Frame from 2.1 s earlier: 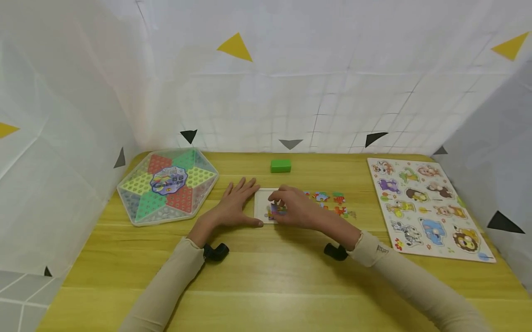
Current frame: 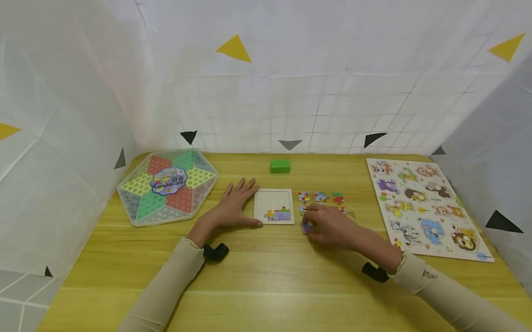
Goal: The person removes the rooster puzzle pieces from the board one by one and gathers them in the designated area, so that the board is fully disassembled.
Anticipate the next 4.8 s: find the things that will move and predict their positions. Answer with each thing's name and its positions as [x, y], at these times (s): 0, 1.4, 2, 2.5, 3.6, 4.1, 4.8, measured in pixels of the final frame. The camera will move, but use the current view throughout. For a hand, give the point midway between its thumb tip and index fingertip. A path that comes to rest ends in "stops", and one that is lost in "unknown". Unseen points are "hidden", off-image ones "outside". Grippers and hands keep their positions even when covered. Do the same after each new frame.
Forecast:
right hand: [311, 231] [283, 218] [276, 219] stops

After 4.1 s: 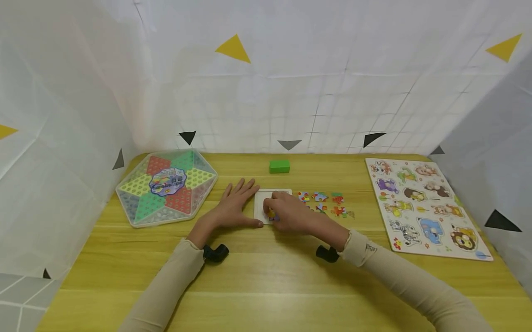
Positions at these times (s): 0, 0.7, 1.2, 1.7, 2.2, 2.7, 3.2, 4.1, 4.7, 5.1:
purple and yellow jigsaw piece: [274, 216] [274, 214] [290, 215] [310, 218] [322, 219] [324, 223] [325, 226] stops
right hand: [276, 219] [276, 217] [289, 218] [309, 223] [321, 223] [324, 228] [325, 230] [325, 232] [309, 222] [298, 217]

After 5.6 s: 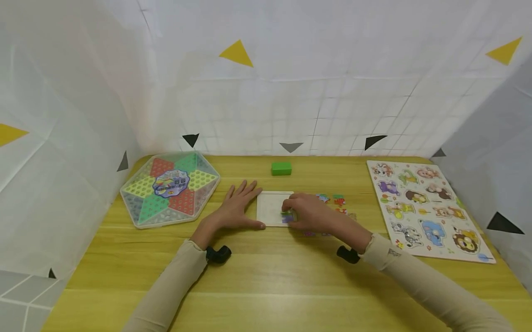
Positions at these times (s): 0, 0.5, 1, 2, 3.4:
purple and green jigsaw piece: [288, 218] [288, 217] [288, 217] [310, 218] [346, 228]
right hand: [291, 220] [289, 220] [289, 220] [312, 220] [348, 230]

